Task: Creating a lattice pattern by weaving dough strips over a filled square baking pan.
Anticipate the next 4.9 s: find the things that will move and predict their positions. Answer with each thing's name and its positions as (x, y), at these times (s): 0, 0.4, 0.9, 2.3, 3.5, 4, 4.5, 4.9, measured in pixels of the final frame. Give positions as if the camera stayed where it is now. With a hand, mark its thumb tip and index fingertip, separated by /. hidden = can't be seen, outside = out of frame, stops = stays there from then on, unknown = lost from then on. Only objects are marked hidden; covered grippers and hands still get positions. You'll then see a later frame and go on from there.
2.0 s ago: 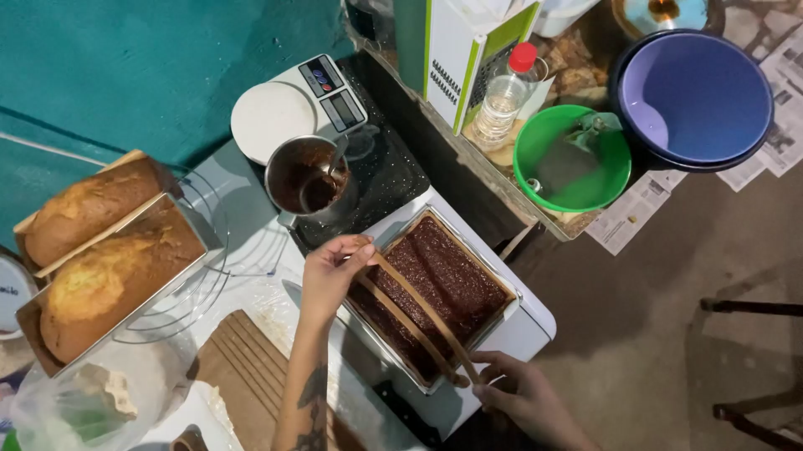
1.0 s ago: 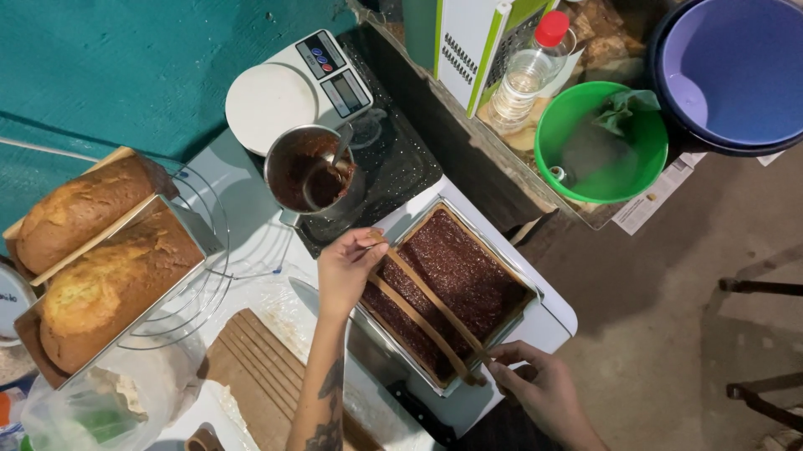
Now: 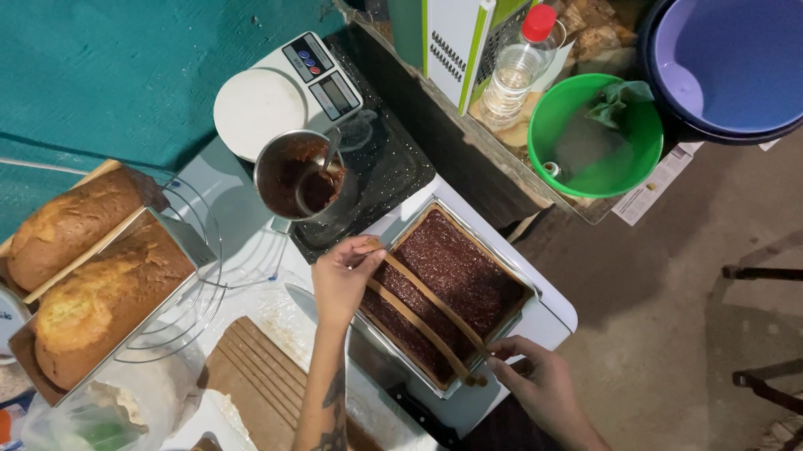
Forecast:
brown dough strip: (434, 299) (433, 299) (431, 298) (424, 322) stops
brown dough strip: (295, 372) (295, 372) (295, 372) (295, 372) (284, 400) (284, 406) (310, 441) outside
left hand: (383, 252)/(377, 238) (385, 257)/(373, 236) (391, 265)/(372, 231) outside (213, 368)/(182, 336) (231, 394)/(226, 382) outside outside
right hand: (495, 366)/(492, 354) (490, 363)/(486, 340) (486, 362)/(481, 337) (391, 379)/(380, 361) (205, 355)/(202, 347) (243, 403)/(223, 374) (289, 447)/(285, 428) outside

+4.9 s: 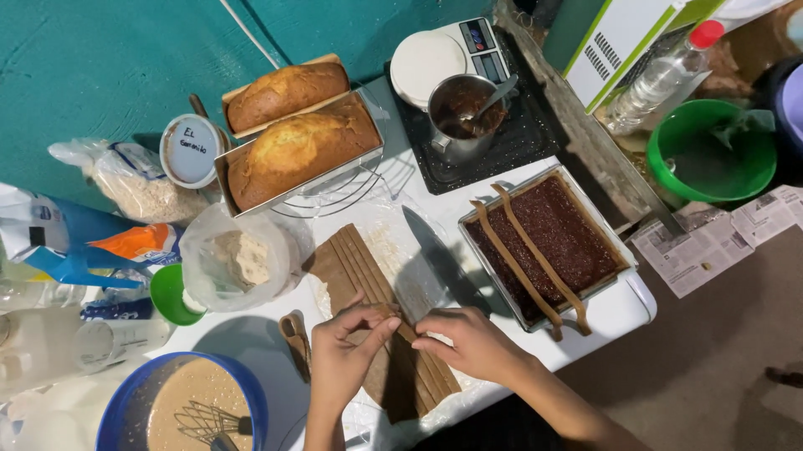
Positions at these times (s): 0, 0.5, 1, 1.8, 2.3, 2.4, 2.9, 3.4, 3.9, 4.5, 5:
brown dough strip: (408, 333) (422, 362) (430, 366) (512, 296) (563, 254) (563, 253) (564, 253) (564, 254) (564, 254) (564, 254) (568, 246)
left hand: (394, 321)/(386, 321) (408, 354)/(401, 343) (419, 373)/(412, 361) (484, 227)/(476, 224) (542, 184)/(533, 182) (542, 185)/(533, 181) (540, 186)/(532, 182) (540, 189)/(527, 183) (542, 190)/(526, 181) (539, 192)/(525, 184) (546, 186)/(538, 183)
right hand: (418, 348)/(420, 337) (427, 382)/(431, 364) (441, 374)/(441, 367) (555, 396)/(543, 371) (607, 333)/(602, 313) (608, 330)/(603, 311) (611, 325)/(605, 312) (609, 323)/(606, 313) (611, 320)/(611, 309) (612, 317)/(604, 295) (618, 307)/(615, 292)

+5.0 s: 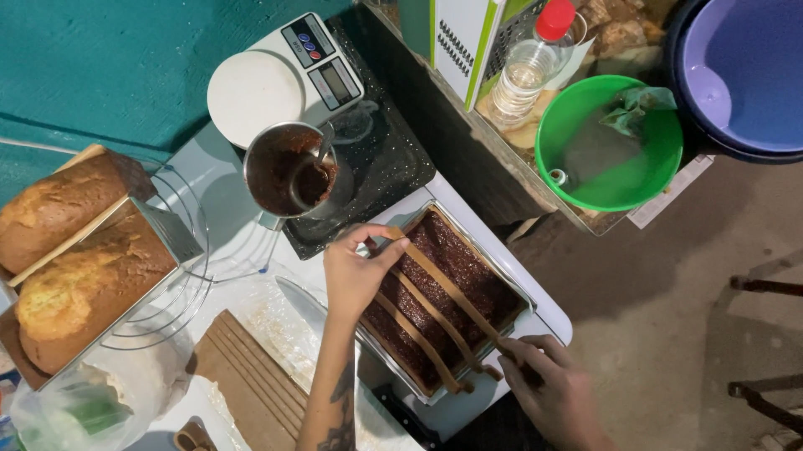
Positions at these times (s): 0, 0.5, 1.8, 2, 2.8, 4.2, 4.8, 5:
brown dough strip: (289, 381) (289, 381) (289, 381) (289, 381) (290, 383) (291, 429) outside outside
left hand: (406, 241)/(397, 236) (406, 242)/(396, 234) (235, 381)/(200, 370) (178, 425)/(161, 415) (187, 361)/(167, 333) outside outside outside
right hand: (503, 365)/(502, 343) (500, 360)/(499, 334) (463, 353)/(476, 314) (381, 384)/(382, 351) (194, 335)/(188, 325) outside outside outside

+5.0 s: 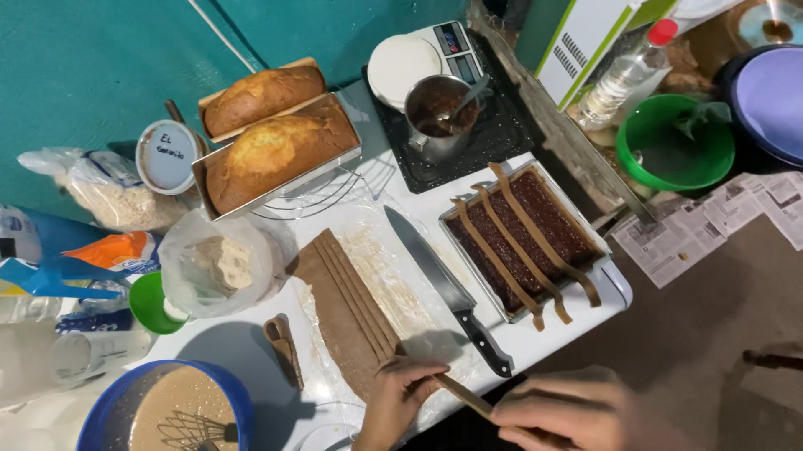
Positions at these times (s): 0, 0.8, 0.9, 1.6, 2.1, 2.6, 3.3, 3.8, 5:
brown dough strip: (464, 395) (583, 351) (588, 337) (605, 247) (586, 218) (588, 218) (472, 267) (395, 278) (381, 287)
brown dough strip: (371, 304) (371, 304) (371, 304) (371, 304) (371, 304) (371, 304) hidden hidden (346, 306)
left hand: (443, 387)/(446, 365) (488, 384)/(495, 361) (488, 369)/(494, 355) (491, 196)/(493, 189) (517, 151)/(517, 146) (521, 150)/(520, 146) (406, 201)/(407, 194) (350, 224)/(349, 217) (286, 249)/(275, 228)
right hand: (505, 440)/(501, 420) (698, 338)/(694, 326) (706, 340)/(700, 320) (711, 311)/(701, 306) (644, 299)/(639, 297) (639, 301)/(633, 299) (534, 359)/(531, 352) (436, 353)/(437, 352) (299, 238)/(297, 224)

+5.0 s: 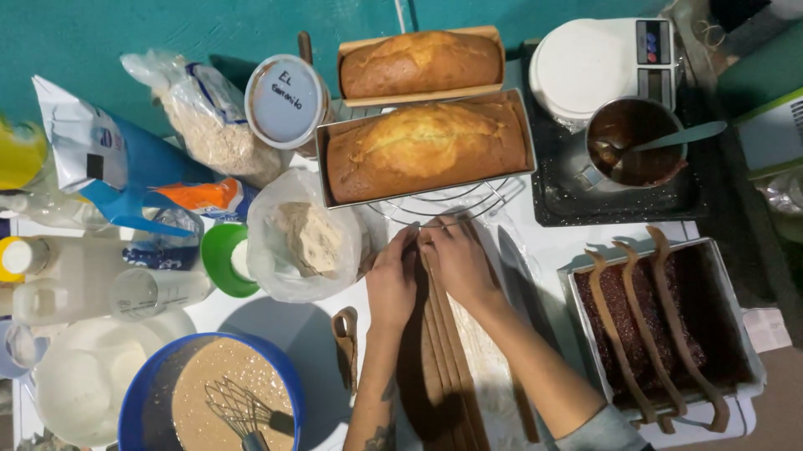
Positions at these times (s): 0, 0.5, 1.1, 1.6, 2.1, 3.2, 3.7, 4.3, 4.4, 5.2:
brown dough strip: (452, 332) (454, 334) (485, 410) outside outside (802, 370) (768, 350) (754, 332) (753, 331) (746, 324)
left hand: (409, 254)/(405, 228) (406, 267)/(415, 233) (419, 289)/(436, 256) (476, 414)/(483, 378) outside (775, 448)/(766, 431) (765, 420)/(762, 409) (765, 421)/(758, 402) (761, 420)/(755, 401) (758, 417)/(755, 401)
right hand: (426, 246)/(427, 229) (440, 304)/(436, 295) outside outside outside outside/(796, 222) (760, 228)/(740, 207) (745, 212)/(728, 193) (740, 215)/(722, 196) (713, 210)/(698, 194)

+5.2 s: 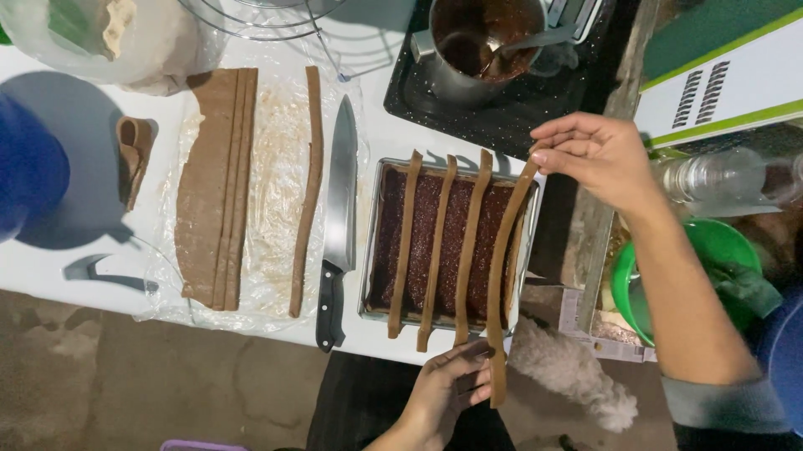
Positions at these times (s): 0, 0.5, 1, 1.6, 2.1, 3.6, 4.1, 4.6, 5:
left hand: (476, 357)/(489, 347) (477, 355)/(489, 346) (474, 352)/(486, 345) (474, 351)/(490, 348) (472, 353)/(485, 345) (473, 359)/(484, 343) (480, 375)/(478, 345) (503, 388)/(492, 338) (506, 390)/(491, 338)
right hand: (540, 155)/(537, 134) (539, 155)/(536, 132) (536, 152)/(532, 130) (533, 151)/(528, 129) (533, 149)/(528, 134) (524, 180)/(526, 131) (525, 184)/(520, 139) stops

